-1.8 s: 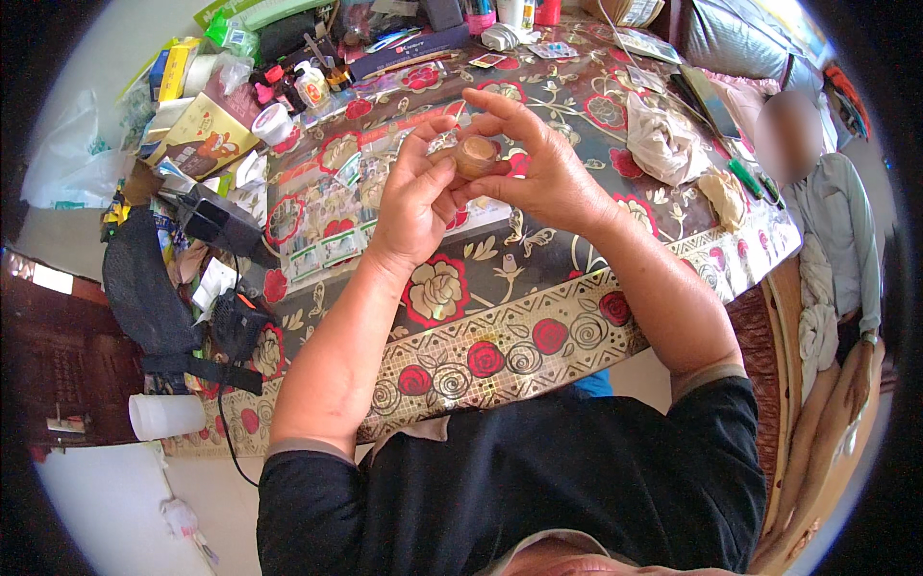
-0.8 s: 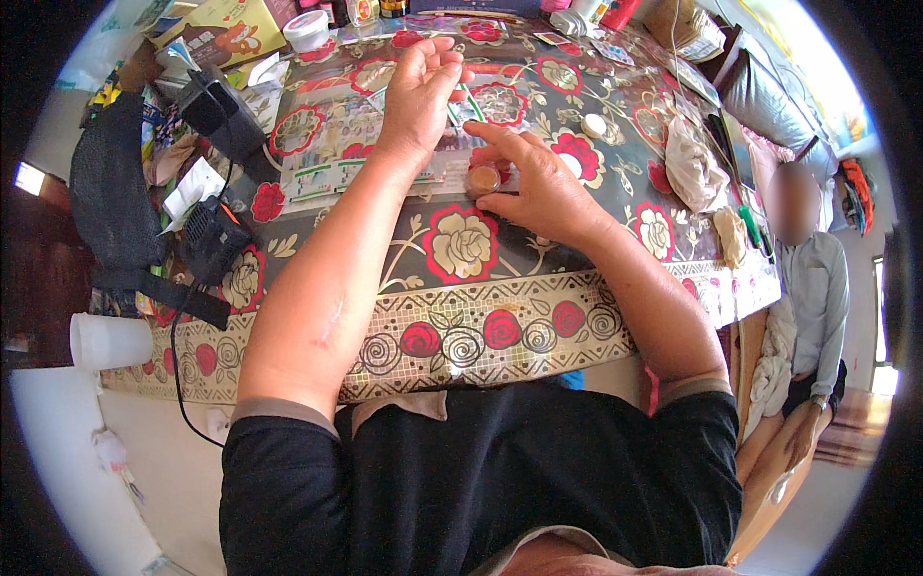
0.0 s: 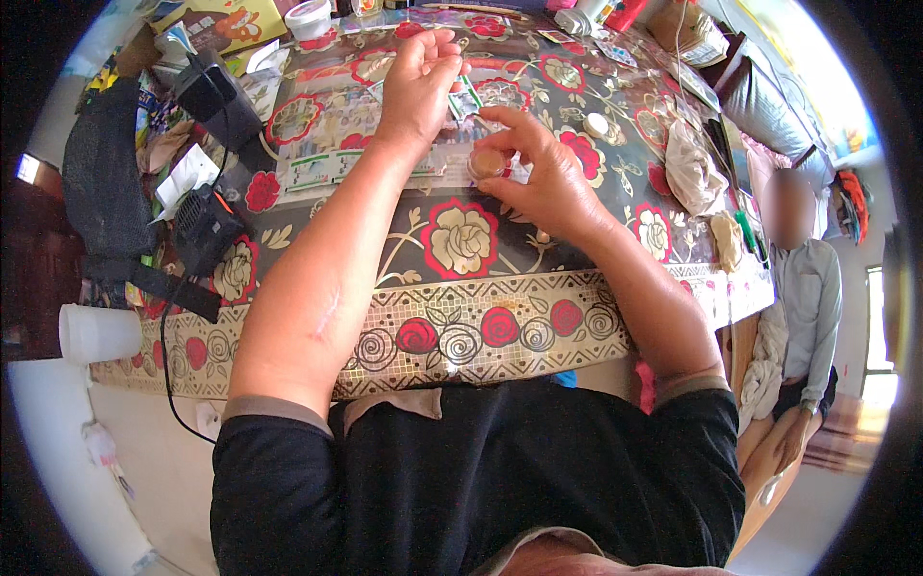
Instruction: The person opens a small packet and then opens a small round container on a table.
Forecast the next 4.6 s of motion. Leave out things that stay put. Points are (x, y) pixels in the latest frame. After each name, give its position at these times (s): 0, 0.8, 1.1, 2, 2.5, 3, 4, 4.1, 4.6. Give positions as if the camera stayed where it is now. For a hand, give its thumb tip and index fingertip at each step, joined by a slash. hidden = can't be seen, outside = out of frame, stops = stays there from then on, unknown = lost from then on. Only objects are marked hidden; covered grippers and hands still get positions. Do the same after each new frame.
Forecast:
small round jar of tan cream: (487, 163) (486, 164) (489, 157) (485, 166) (524, 124) (532, 128) (534, 104) (534, 103) (531, 89)
left hand: (457, 53)/(454, 36) (457, 53)/(454, 36) (457, 53)/(454, 36) (463, 58)/(460, 39) (492, 76)/(506, 107) (510, 95)/(529, 118) (514, 99)/(525, 80) (513, 97)/(523, 79) (520, 91)/(520, 69)
right hand: (488, 185)/(481, 117) (490, 180)/(488, 123) (489, 179)/(491, 120) (486, 181)/(486, 130) (518, 146)/(549, 67) (533, 155)/(578, 56) (547, 146)/(559, 83) (545, 146)/(556, 83) (539, 150)/(555, 77)

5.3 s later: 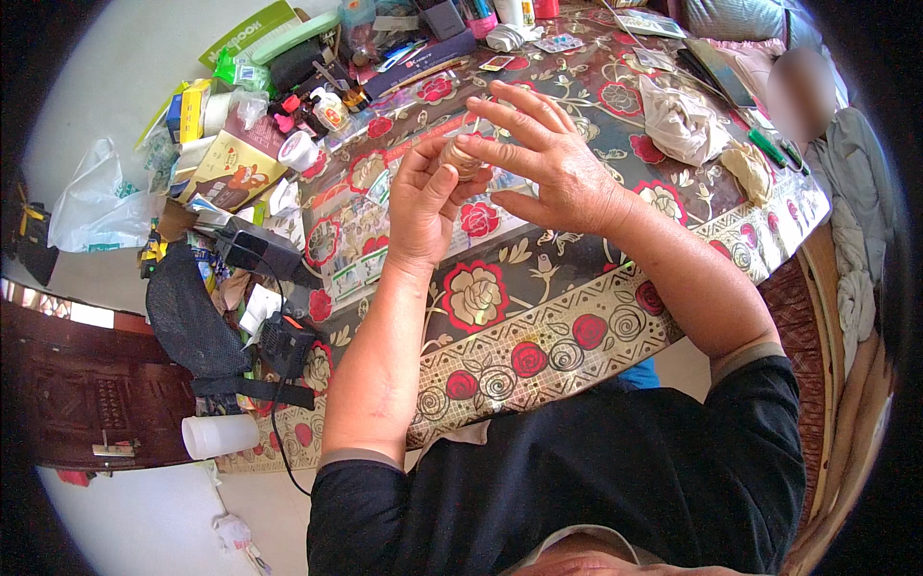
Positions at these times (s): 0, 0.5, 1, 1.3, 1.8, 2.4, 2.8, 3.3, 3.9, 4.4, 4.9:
small round jar of tan cream: (461, 157) (461, 154) (455, 154) (451, 153) (443, 144) (454, 145) (451, 151) (442, 150) stops
left hand: (449, 166)/(451, 141) (443, 164)/(453, 139) (438, 160)/(443, 135) (428, 162)/(436, 136) (443, 161)/(424, 132) (465, 160)/(432, 137) (445, 154)/(435, 139) (416, 154)/(424, 141) (425, 156)/(427, 130) (446, 157)/(432, 129) (452, 157)/(426, 132)
right hand: (507, 189)/(462, 141) (509, 199)/(462, 137) (519, 175)/(466, 142) (524, 186)/(480, 125) (510, 218)/(468, 127) (504, 210)/(466, 131) (525, 188)/(469, 136) (520, 190)/(482, 110) (501, 217)/(471, 123) (500, 212)/(472, 127) (511, 217)/(465, 133)

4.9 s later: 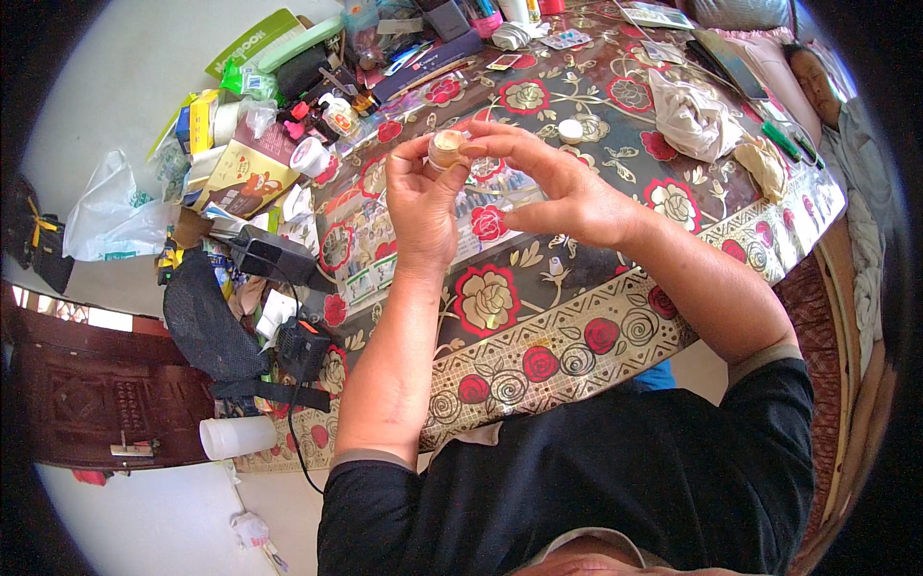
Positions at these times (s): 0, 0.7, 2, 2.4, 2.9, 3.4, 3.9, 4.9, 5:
small round jar of tan cream: (447, 148) (462, 152) (466, 155) (461, 156) (459, 149) (480, 151) (464, 148) stops
left hand: (458, 161)/(432, 136) (475, 161)/(451, 137) (470, 159)/(460, 141) (464, 157)/(454, 141) (453, 164)/(453, 134) (479, 165)/(473, 134) (464, 158)/(456, 133) (450, 163)/(457, 130) (453, 163)/(459, 130)
right hand: (519, 221)/(469, 136) (517, 207)/(473, 128) (539, 158)/(483, 131) (537, 170)/(496, 152) (559, 123)/(491, 110) (577, 108)/(480, 117) (517, 201)/(474, 131) (619, 78)/(506, 91) (620, 78)/(506, 92)

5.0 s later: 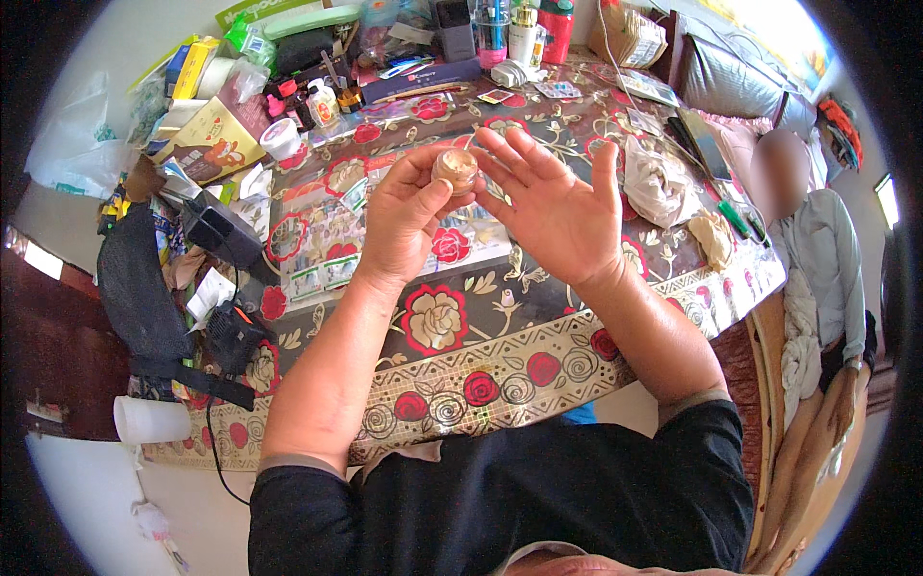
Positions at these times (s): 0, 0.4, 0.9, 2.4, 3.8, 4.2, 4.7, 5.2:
round silver screw lid: hidden hidden (514, 227) (514, 227) (514, 227) (514, 227) (508, 219) (540, 173)
left hand: (444, 179)/(452, 149) (457, 183)/(459, 150) (451, 176)/(455, 149) (461, 175)/(436, 146) (447, 178)/(436, 146) (434, 169)/(430, 146) (449, 178)/(444, 152) (453, 184)/(449, 155)
right hand: (613, 141)/(512, 127) (615, 142)/(507, 126) (626, 138)/(517, 106) (467, 246)/(469, 151) (500, 218)/(495, 138) (532, 225)/(512, 156) (523, 223)/(500, 163) (571, 170)/(530, 115)

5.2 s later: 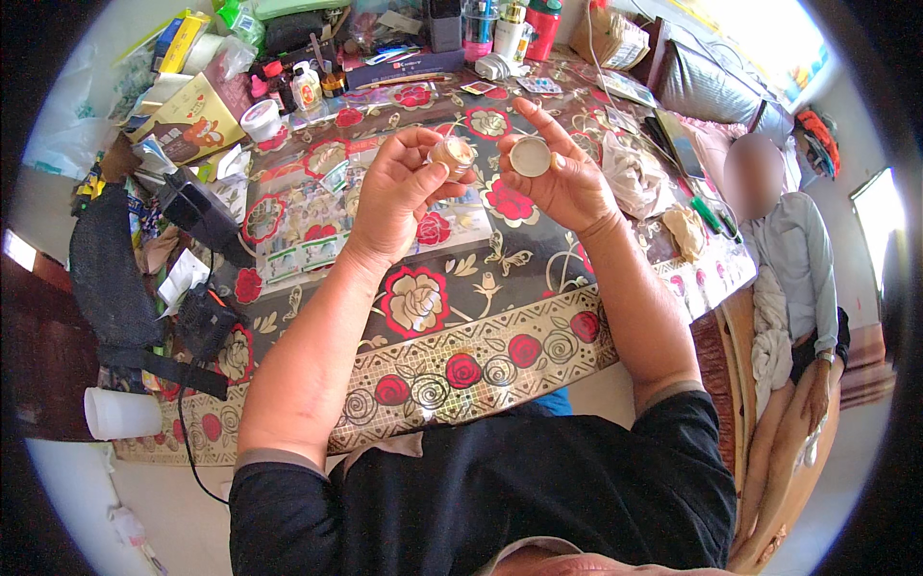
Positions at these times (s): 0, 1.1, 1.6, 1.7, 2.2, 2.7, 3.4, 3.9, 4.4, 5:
small round jar of tan cream: (451, 157) (441, 147) (440, 148) (439, 149) (434, 143) (439, 147) (430, 144) stops
round silver screw lid: (529, 156) (476, 213) (481, 202) (483, 200) (508, 184) (487, 201) (506, 185) (504, 157) (472, 214) (464, 223)
left hand: (442, 163)/(438, 137) (447, 165)/(426, 131) (451, 168)/(429, 133) (451, 166)/(429, 133) (432, 156)/(421, 129) (431, 153)/(433, 130) (410, 145)/(421, 123) (396, 144)/(420, 124) (416, 152)/(407, 127) (430, 160)/(406, 126)
right hand: (557, 156)/(518, 103) (483, 230)/(466, 130) (490, 215)/(463, 136) (493, 213)/(462, 136) (509, 202)/(488, 135) (498, 214)/(471, 129) (507, 202)/(485, 142) (502, 172)/(506, 100) (468, 232)/(458, 137) (462, 247)/(455, 138)

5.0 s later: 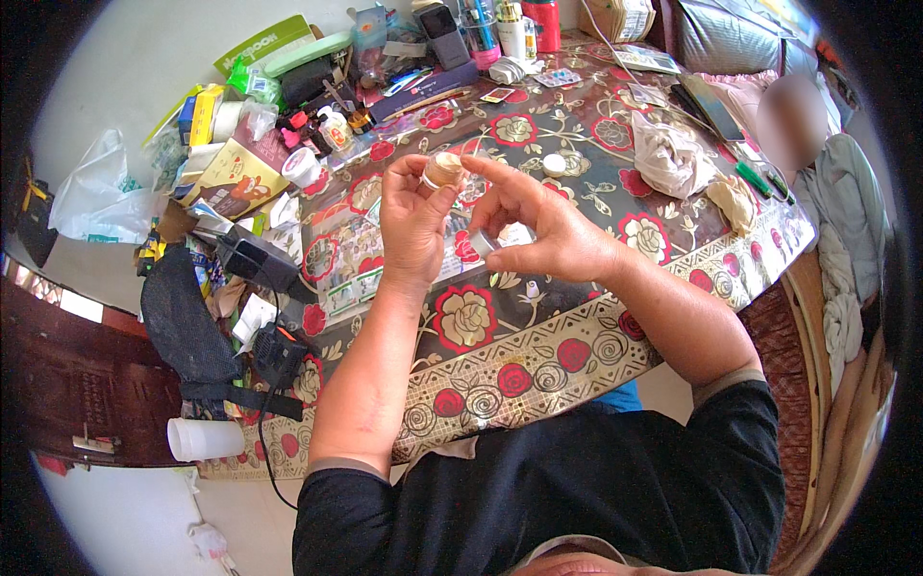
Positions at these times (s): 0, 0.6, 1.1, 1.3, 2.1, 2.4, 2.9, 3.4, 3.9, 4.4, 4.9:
small round jar of tan cream: (441, 171) (443, 172) (480, 185) (484, 187) (488, 192) (489, 190) (493, 194) (493, 190) (491, 192) (495, 194) (500, 194)
round silver screw lid: (482, 245) (509, 211) (507, 172) (501, 182) (500, 189) (501, 187) (502, 192) stops
left hand: (449, 186)/(422, 157) (452, 184)/(426, 161) (468, 189)/(468, 166) (472, 188)/(475, 171) (486, 196)/(487, 176) (485, 197)/(485, 176) (497, 204)/(494, 177) (487, 196)/(490, 174) (485, 192)/(491, 177) (489, 197)/(494, 176) (498, 200)/(502, 180)
right hand: (491, 265)/(466, 161) (514, 216)/(484, 166) (510, 194)/(507, 120) (509, 204)/(498, 131) (506, 209)/(495, 134) (506, 212)/(492, 134) (505, 204)/(503, 136) (511, 212)/(491, 138) (514, 210)/(489, 141) (510, 212)/(496, 141) (508, 213)/(500, 134)

